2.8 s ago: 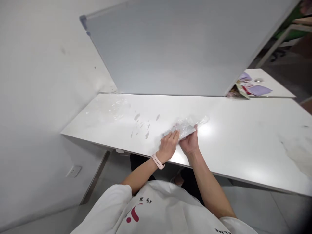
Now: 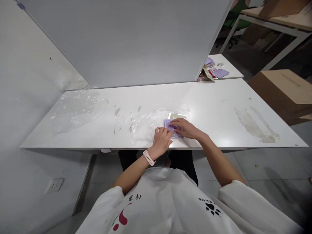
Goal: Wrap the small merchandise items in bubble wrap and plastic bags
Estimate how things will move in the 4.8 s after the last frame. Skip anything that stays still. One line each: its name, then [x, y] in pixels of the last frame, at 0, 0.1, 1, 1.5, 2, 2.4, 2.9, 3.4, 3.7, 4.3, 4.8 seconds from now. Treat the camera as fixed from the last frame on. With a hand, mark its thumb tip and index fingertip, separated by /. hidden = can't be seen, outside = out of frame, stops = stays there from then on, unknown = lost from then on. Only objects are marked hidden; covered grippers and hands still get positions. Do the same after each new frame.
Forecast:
purple and green sachets: [175, 125] [175, 125] [172, 125] [170, 123] [168, 124] [168, 125] [164, 118] [152, 111] [166, 117] [196, 110] [221, 92]
clear plastic wrap sheet: [151, 126] [151, 126] [151, 126] [151, 126] [151, 126] [151, 126] [151, 126] [155, 128] [140, 125] [109, 118] [98, 116]
left hand: [171, 138]/[173, 134] [171, 136]/[172, 137] [167, 136]/[165, 127] [167, 136]/[164, 122] [167, 124]/[164, 122] [166, 124]/[164, 125] [161, 121]/[158, 121] [150, 112]/[150, 114] [162, 117]/[160, 117] [127, 110]/[126, 107] [203, 111]/[202, 103]
right hand: [174, 129]/[168, 126] [176, 130]/[171, 126] [174, 127]/[178, 127] [171, 124]/[173, 122] [173, 124]/[171, 123] [177, 105]/[178, 111] [184, 114]/[183, 113] [171, 128]/[173, 132] [171, 119]/[169, 117] [203, 111]/[200, 111] [225, 91]/[226, 91]

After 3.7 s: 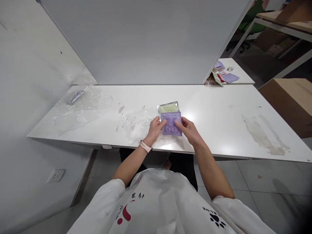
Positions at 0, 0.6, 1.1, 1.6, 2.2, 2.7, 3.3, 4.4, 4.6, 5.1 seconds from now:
purple and green sachets: [170, 120] [204, 113] [231, 95] [216, 83] [214, 88] stops
clear plastic wrap sheet: [144, 125] [113, 116] [103, 113] [103, 113] [103, 113] [103, 113] [102, 117] [90, 122] [88, 122] [85, 110]
purple and green sachets: [76, 98] [76, 98] [76, 98] [76, 98] [76, 98] [76, 98] [76, 98] [68, 93] [53, 86] [55, 109]
clear plastic wrap sheet: [80, 90] [80, 90] [80, 90] [80, 90] [80, 90] [80, 90] [80, 90] [72, 85] [52, 73] [69, 83]
left hand: [166, 119]/[165, 119] [132, 109]/[130, 106] [209, 117]/[209, 107] [212, 105]/[210, 98] [190, 144]/[190, 137] [103, 130]/[84, 122] [105, 120]/[108, 115] [69, 97]/[69, 97] [51, 92]/[53, 92] [45, 117]/[47, 110]
right hand: [176, 122]/[174, 120] [209, 116]/[206, 116] [234, 97]/[235, 97] [219, 86]/[225, 82] [188, 115]/[188, 111] [130, 112]/[137, 103] [108, 112]/[107, 109] [93, 128]/[86, 129] [89, 127]/[83, 130] unknown

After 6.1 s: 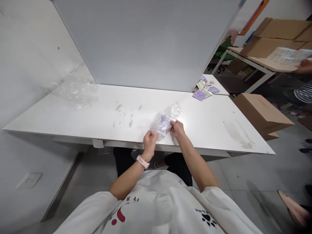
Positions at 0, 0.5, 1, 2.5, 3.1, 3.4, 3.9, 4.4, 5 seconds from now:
purple and green sachets: [165, 124] [171, 119] [167, 116] [165, 119] [178, 118] [177, 122] [175, 121] [186, 123] [186, 124]
clear plastic wrap sheet: [166, 121] [169, 126] [170, 131] [164, 132] [170, 125] [169, 130] [166, 128] [169, 132] [166, 129]
left hand: [159, 135]/[156, 139] [157, 119]/[158, 118] [168, 120]/[169, 121] [154, 126]/[155, 120] [155, 125]/[156, 120] [151, 124]/[151, 119] [152, 124]/[152, 120] [144, 124]/[145, 121] [178, 135]/[173, 124]
right hand: [170, 121]/[172, 123] [183, 121]/[185, 117] [166, 120]/[162, 118] [165, 126]/[163, 119] [181, 126]/[179, 124] [185, 147]/[187, 156] [169, 126]/[174, 118] [193, 123]/[194, 115] [182, 130]/[184, 122]

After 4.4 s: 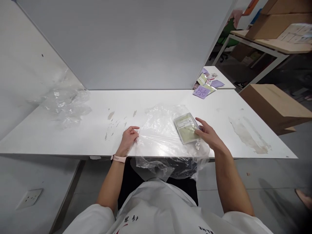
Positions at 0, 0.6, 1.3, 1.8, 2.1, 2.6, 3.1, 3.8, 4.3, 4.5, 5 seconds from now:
purple and green sachets: [187, 128] [187, 128] [203, 129] [201, 127] [202, 130] [198, 126] [211, 120] [205, 90] stops
clear plastic wrap sheet: [168, 141] [164, 137] [171, 135] [169, 135] [179, 135] [189, 133] [189, 133] [189, 133] [145, 140] [119, 152] [59, 134]
left hand: [139, 135]/[139, 130] [178, 144]/[172, 130] [175, 144]/[171, 130] [170, 144]/[169, 131] [168, 143]/[168, 132] unknown
right hand: [196, 129]/[196, 118] [182, 137]/[185, 127] [199, 139]/[202, 130] [197, 131]/[195, 133] [237, 126]/[232, 127] [193, 133]/[198, 123] [213, 125]/[214, 120] [207, 92]/[213, 91] [155, 140]/[149, 137] [136, 141]/[134, 130] [114, 135]/[113, 132]

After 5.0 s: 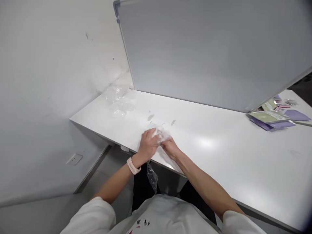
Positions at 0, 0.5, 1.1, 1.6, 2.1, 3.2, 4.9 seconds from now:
clear plastic wrap sheet: [158, 136] [122, 96] [120, 82] hidden hidden [118, 96] [118, 100]
crinkled clear plastic sheet: [116, 93] [116, 93] [117, 81] hidden hidden [116, 93] [116, 95]
small clear plastic wrap: hidden hidden hidden hidden hidden [148, 118] [167, 106]
left hand: [158, 142]/[161, 136] [127, 109]/[126, 103] [118, 89]/[111, 88] unknown
right hand: [157, 138]/[155, 134] [144, 125]/[141, 125] [145, 123]/[140, 124] [145, 123]/[141, 123] [145, 123]/[141, 124] [145, 123]/[143, 117] [146, 121]/[145, 120]

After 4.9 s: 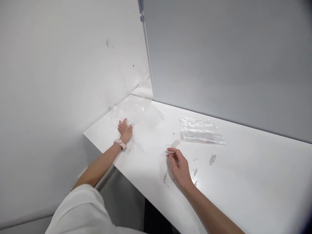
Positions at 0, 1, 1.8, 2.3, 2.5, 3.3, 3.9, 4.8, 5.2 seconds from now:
clear plastic wrap sheet: [134, 116] [141, 92] [139, 95] stops
crinkled clear plastic sheet: [132, 109] [141, 88] [139, 95] stops
small clear plastic wrap: [201, 131] [201, 131] outside outside outside outside outside outside outside
left hand: [130, 125]/[125, 119] [132, 84]/[133, 80] outside outside outside outside/[249, 214] [248, 232]/outside [244, 217]/[236, 218] outside
right hand: [170, 154]/[168, 151] [172, 155]/[166, 153] outside outside outside outside outside outside/[254, 230] outside

